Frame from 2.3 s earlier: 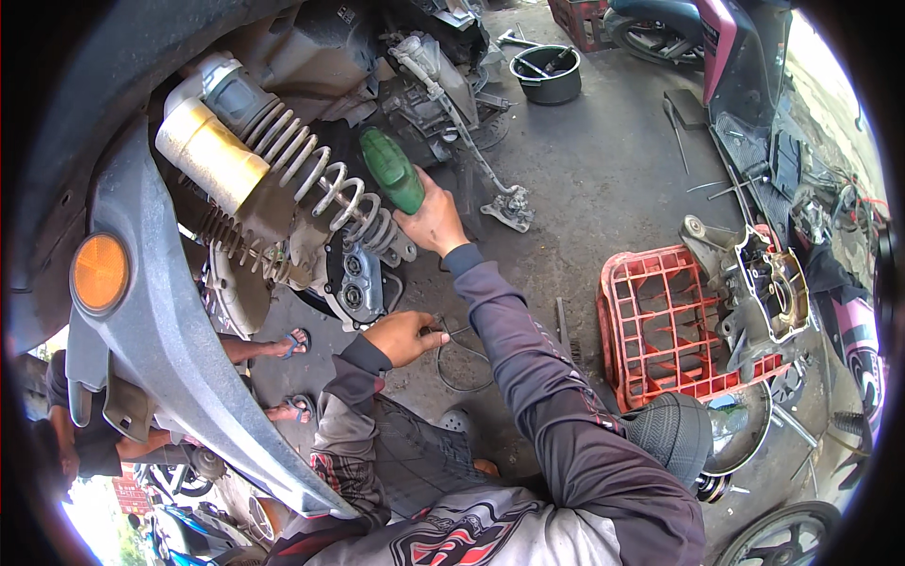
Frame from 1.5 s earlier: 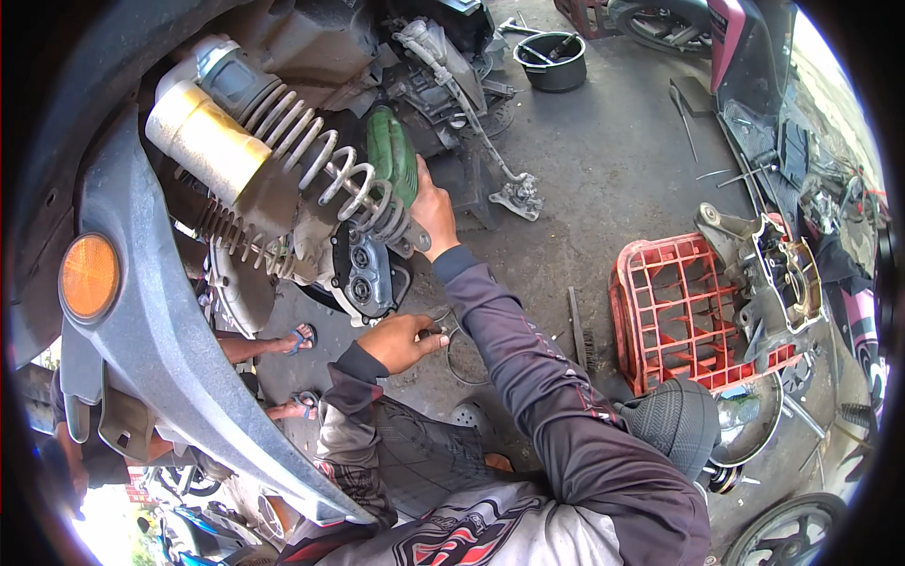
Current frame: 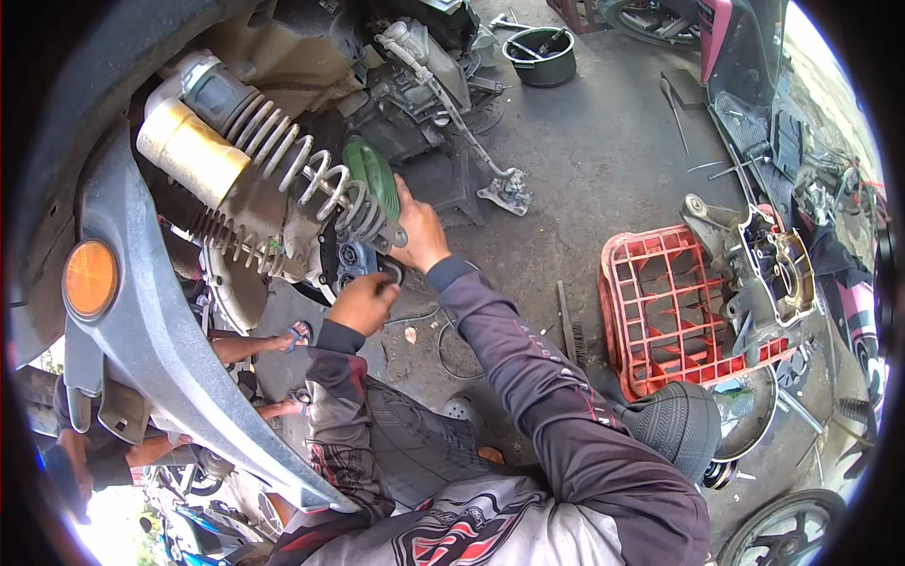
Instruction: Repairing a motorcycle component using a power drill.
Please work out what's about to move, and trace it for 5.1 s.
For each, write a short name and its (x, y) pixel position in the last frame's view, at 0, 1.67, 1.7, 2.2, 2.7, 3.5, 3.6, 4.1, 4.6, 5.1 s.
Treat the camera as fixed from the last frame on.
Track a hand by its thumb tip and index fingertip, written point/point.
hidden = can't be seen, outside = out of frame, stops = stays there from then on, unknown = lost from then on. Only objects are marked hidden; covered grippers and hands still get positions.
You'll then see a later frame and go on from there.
green power drill: (372, 175) (382, 189) (376, 191) (379, 191) (397, 192) (415, 207) (417, 210) (421, 205) (419, 213) (405, 201)
left hand: (397, 291)/(390, 284) (390, 253)/(385, 236) (386, 252)/(382, 237) (385, 254)/(377, 232) (399, 251)/(393, 237) (413, 234)/(404, 221) (417, 236)/(408, 223) (422, 234)/(414, 225) (362, 221)/(388, 210) (364, 194)/(381, 190)
right hand: (378, 229)/(407, 175) (381, 247)/(415, 194) (379, 248)/(411, 194) (378, 250)/(408, 196) (391, 247)/(428, 193) (408, 247)/(439, 197) (410, 251)/(442, 203) (413, 249)/(446, 205) (422, 265)/(447, 207) (419, 260)/(437, 194)

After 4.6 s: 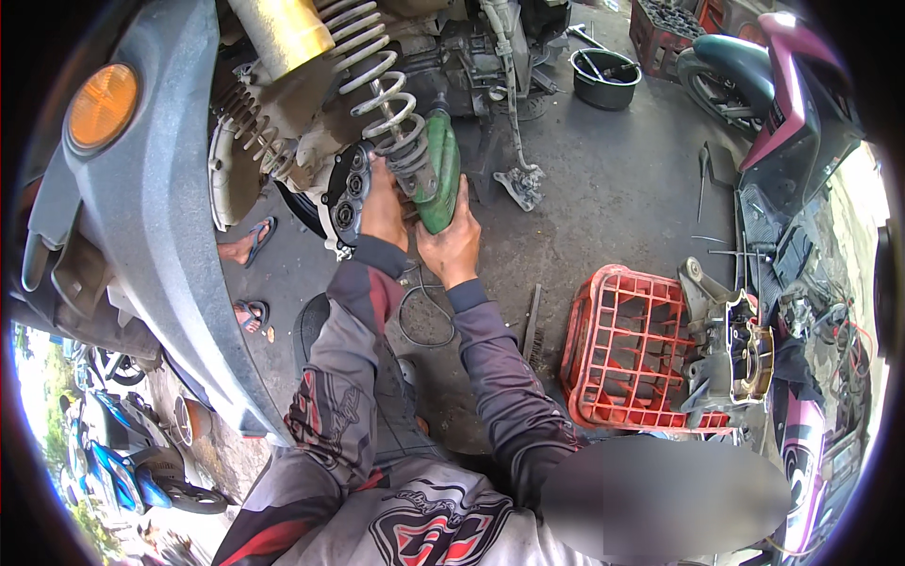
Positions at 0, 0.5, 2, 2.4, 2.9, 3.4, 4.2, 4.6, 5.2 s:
green power drill: (440, 170) (431, 153) (437, 166) (428, 158) (427, 161) (429, 159) (428, 158) (435, 164) (441, 169)
left hand: (383, 156)/(410, 156) (396, 131)/(413, 134) (436, 160)/(435, 137) (428, 157)/(426, 136) (429, 156)/(430, 132) (430, 153)/(434, 131) (429, 153)/(433, 129) (436, 158)/(438, 136) (444, 162)/(446, 142)

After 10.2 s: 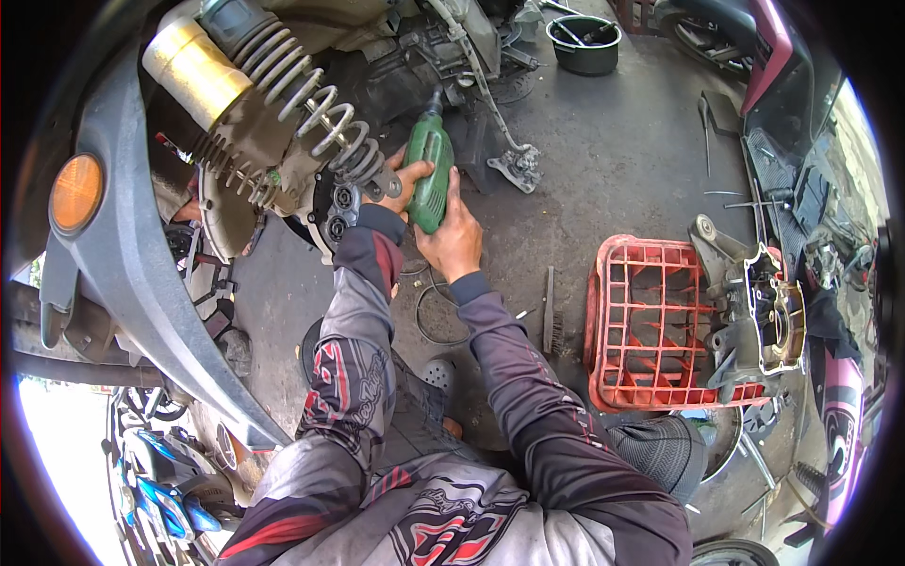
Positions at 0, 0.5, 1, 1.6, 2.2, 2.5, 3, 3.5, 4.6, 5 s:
green power drill: (428, 170) (427, 172) (429, 175) (423, 180) (425, 169) (426, 169) (425, 174) (424, 168) (421, 170) (411, 163)

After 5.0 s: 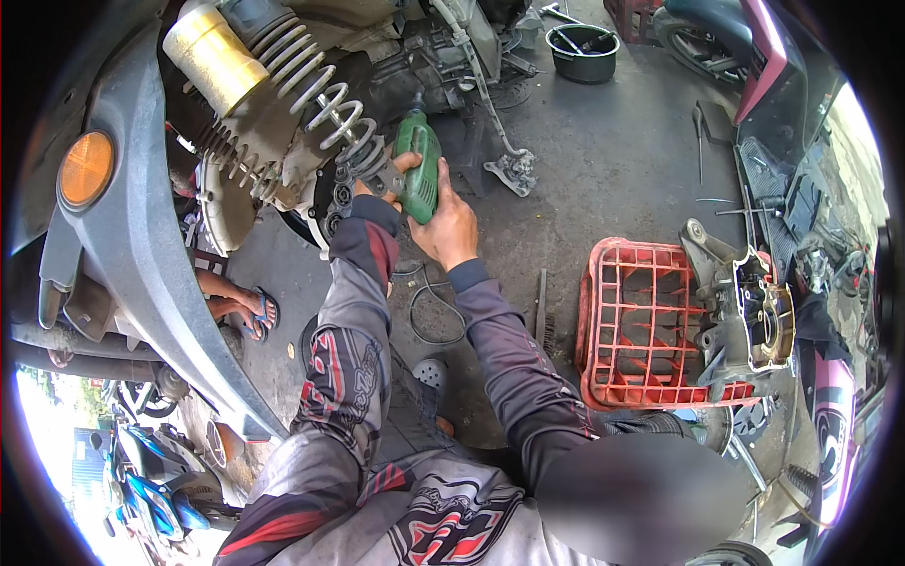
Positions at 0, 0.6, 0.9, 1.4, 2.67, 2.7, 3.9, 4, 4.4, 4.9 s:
green power drill: (416, 164) (419, 168) (429, 172) (431, 171) (442, 171) stops
left hand: (415, 157)/(417, 141) (419, 162)/(420, 152) (428, 165)/(427, 157) (422, 165)/(423, 157) (444, 167)/(437, 143) stops
right hand: (417, 218)/(451, 158) (420, 221)/(455, 163) (425, 222)/(461, 168) (424, 223)/(459, 165) (431, 222)/(473, 170) stops

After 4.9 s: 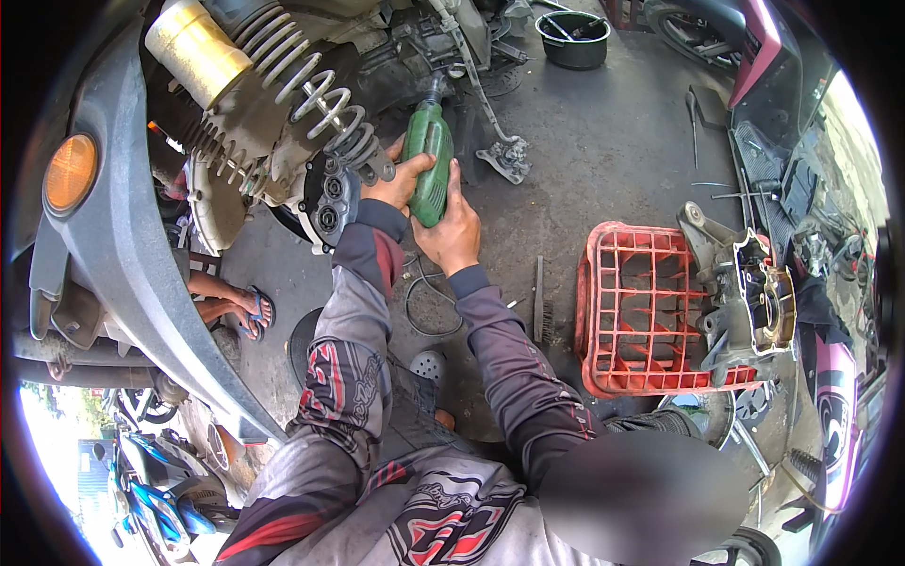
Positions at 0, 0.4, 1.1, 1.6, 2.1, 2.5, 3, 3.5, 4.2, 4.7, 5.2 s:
green power drill: (427, 160) (427, 157) (419, 157) (430, 162) (429, 161) (425, 161) (427, 160) (431, 158) (433, 163) (442, 178) (431, 165)
left hand: (430, 158)/(421, 134) (429, 154)/(419, 127) (424, 154)/(417, 130) (434, 156)/(424, 134) (435, 157)/(424, 133) (427, 157)/(418, 132) (432, 155)/(422, 135) (433, 152)/(424, 132) (432, 159)/(425, 137) (442, 175)/(431, 154) (434, 159)/(425, 139)
right hand: (417, 213)/(461, 158) (415, 210)/(460, 156) (414, 210)/(454, 153) (420, 213)/(462, 159) (418, 212)/(462, 158) (415, 213)/(457, 157) (421, 213)/(462, 158) (425, 209)/(462, 152) (424, 216)/(464, 163) (429, 228)/(472, 178) (422, 215)/(463, 162)

